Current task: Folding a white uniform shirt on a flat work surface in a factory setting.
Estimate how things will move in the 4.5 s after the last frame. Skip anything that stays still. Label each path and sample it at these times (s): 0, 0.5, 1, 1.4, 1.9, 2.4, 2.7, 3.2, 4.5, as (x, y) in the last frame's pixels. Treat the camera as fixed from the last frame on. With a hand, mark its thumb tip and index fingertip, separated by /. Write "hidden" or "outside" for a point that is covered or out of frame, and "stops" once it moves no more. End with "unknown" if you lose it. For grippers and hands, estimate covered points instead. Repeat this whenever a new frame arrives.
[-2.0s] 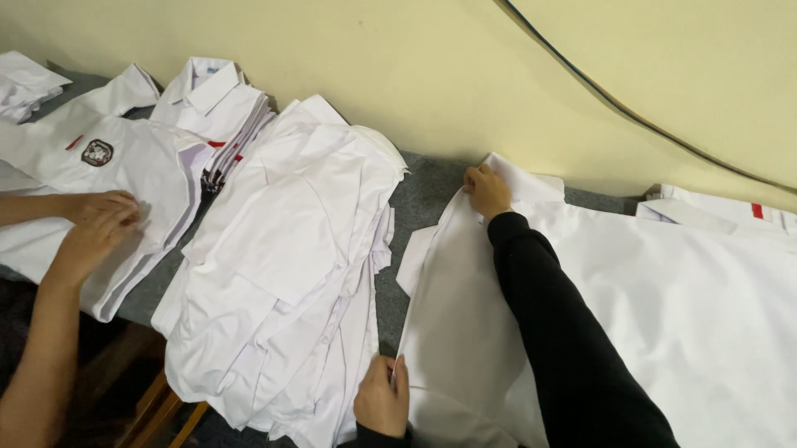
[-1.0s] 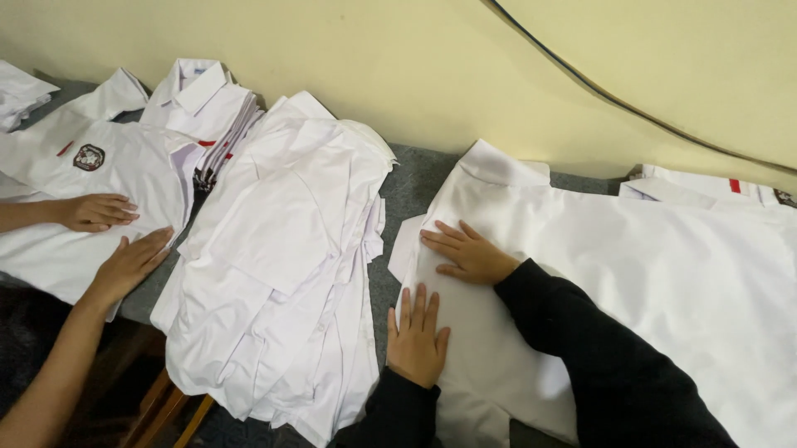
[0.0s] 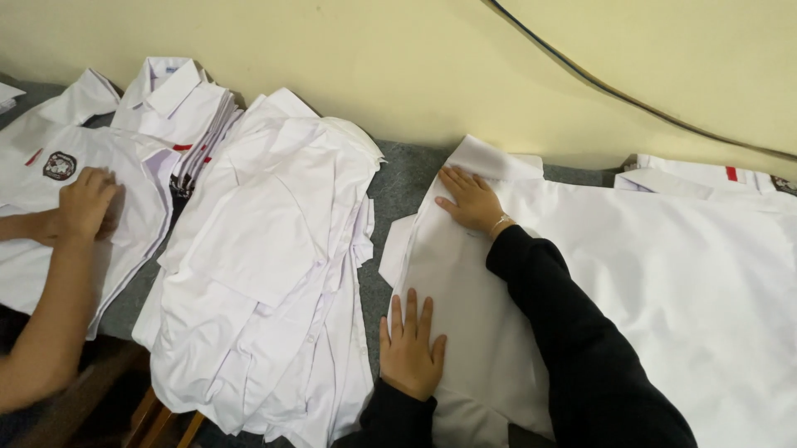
left hand: (444, 336)/(428, 298) (444, 339)/(426, 302) (436, 343)/(404, 311) (398, 314)/(385, 303) (403, 273)/(394, 279) (406, 270)/(395, 278) (405, 270)/(396, 279) (405, 272)/(395, 279) (392, 324)/(381, 335)
right hand: (438, 198)/(440, 171) (438, 195)/(446, 170) (432, 195)/(436, 168) (443, 196)/(446, 173) (422, 299)/(415, 274) (419, 287)/(413, 264) (415, 267)/(416, 241) (424, 245)/(423, 219) (434, 199)/(446, 168)

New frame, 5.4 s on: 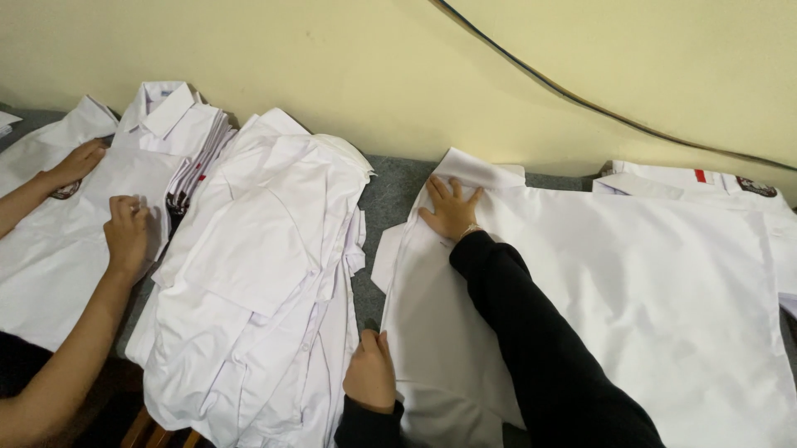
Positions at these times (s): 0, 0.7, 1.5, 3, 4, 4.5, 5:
white short-sleeved uniform shirt: (585, 301) (595, 306) (588, 312) (594, 322) (581, 315) (579, 313) (599, 315)
left hand: (384, 333)/(374, 344) (383, 341)/(368, 332) (456, 272)/(457, 246) (471, 336)/(469, 301) (467, 364)/(452, 321) (444, 351)/(423, 315) (466, 325)/(459, 292)
right hand: (418, 207)/(427, 180) (471, 191)/(475, 174) (474, 291)/(486, 258) (601, 378)/(633, 334) (732, 439)/(777, 423) (738, 440)/(776, 424) (601, 385)/(630, 337)

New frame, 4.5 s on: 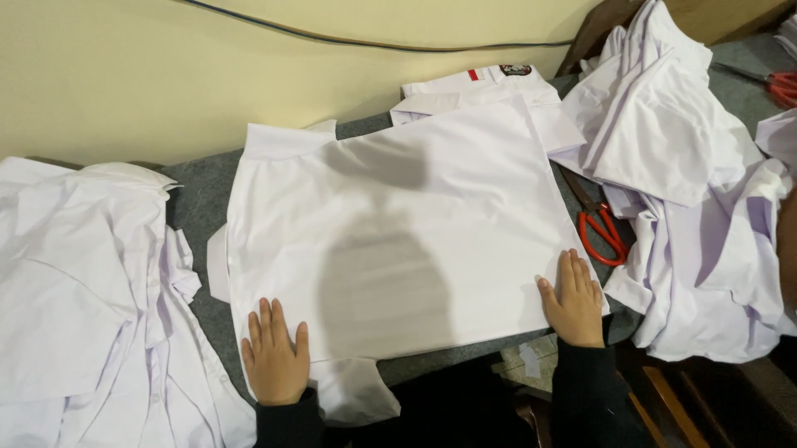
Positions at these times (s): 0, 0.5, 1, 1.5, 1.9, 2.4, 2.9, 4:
left hand: (302, 326)/(273, 302) (305, 293)/(288, 267) (312, 285)/(285, 256) (310, 285)/(280, 257) (309, 273)/(281, 249) (304, 271)/(278, 245) (296, 270)/(272, 243) (295, 341)/(262, 316)
right hand: (541, 279)/(565, 253) (430, 289)/(438, 239) (444, 256)/(446, 220) (516, 224)/(541, 197) (513, 226)/(540, 202) (514, 227)/(542, 201) (517, 226)/(544, 199) (533, 283)/(562, 254)

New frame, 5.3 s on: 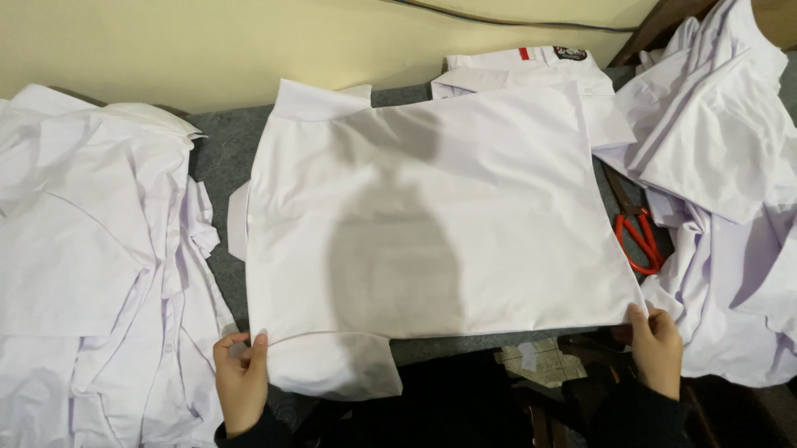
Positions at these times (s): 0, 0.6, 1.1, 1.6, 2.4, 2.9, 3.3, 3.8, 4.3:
left hand: (261, 336)/(246, 339) (242, 367)/(248, 348) (237, 362)/(257, 351) (242, 329)/(247, 324) (264, 280)/(259, 280) (255, 265)/(253, 268) (261, 262)/(258, 261) (297, 305)/(307, 297) (276, 234)/(264, 226)
right hand: (636, 307)/(634, 317) (654, 323)/(647, 301) (658, 331)/(643, 314) (643, 279)/(642, 284) (610, 246)/(623, 244) (615, 233)/(626, 239) (607, 229)/(620, 242) (560, 261)/(571, 233) (547, 264)/(549, 240)

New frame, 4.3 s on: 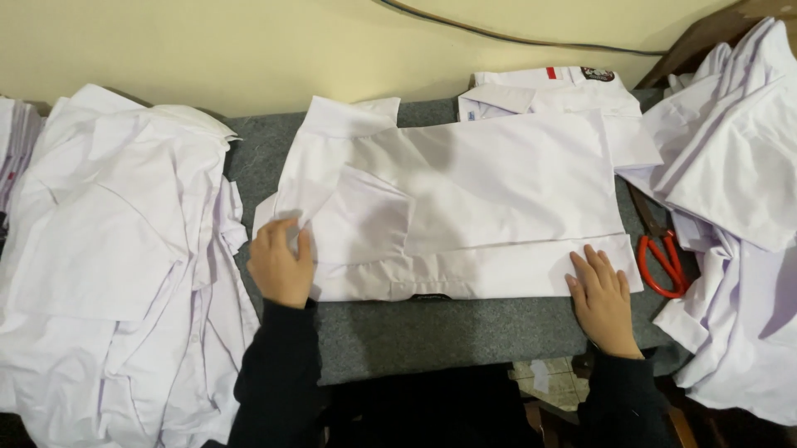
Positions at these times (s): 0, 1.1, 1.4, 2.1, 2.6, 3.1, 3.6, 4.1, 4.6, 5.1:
white short-sleeved uniform shirt: (451, 214) (450, 215) (452, 215) (448, 242) stops
left hand: (305, 233)/(295, 224) (268, 308)/(271, 302) (266, 304)/(270, 300) (256, 334)/(265, 332) (310, 270)/(292, 273) (308, 269)/(283, 275) (308, 265)/(279, 264) (431, 307)/(429, 284) (427, 319)/(430, 279) (432, 316)/(433, 280)
right hand: (569, 279)/(572, 255) (641, 285)/(647, 297) (642, 284)/(650, 291) (650, 308)/(670, 301) (573, 266)/(581, 258) (578, 257)/(592, 264) (580, 255)/(593, 254) (428, 317)/(426, 284) (424, 321)/(430, 280) (438, 320)/(447, 278)

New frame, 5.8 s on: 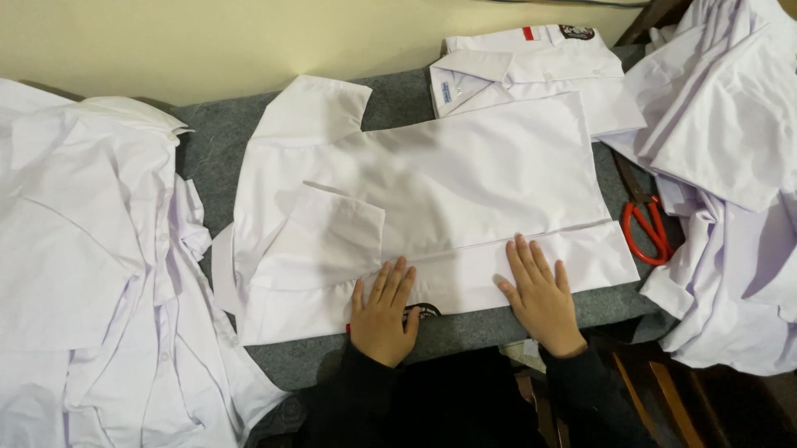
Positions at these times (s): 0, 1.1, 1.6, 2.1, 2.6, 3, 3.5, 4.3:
left hand: (418, 306)/(413, 267) (416, 306)/(412, 268) (333, 319)/(333, 290) (271, 310)/(250, 302) (259, 309)/(248, 331) (251, 327)/(245, 337) (250, 326)/(240, 333) (279, 311)/(271, 301)
right hand: (497, 284)/(509, 243) (566, 253)/(595, 222) stops

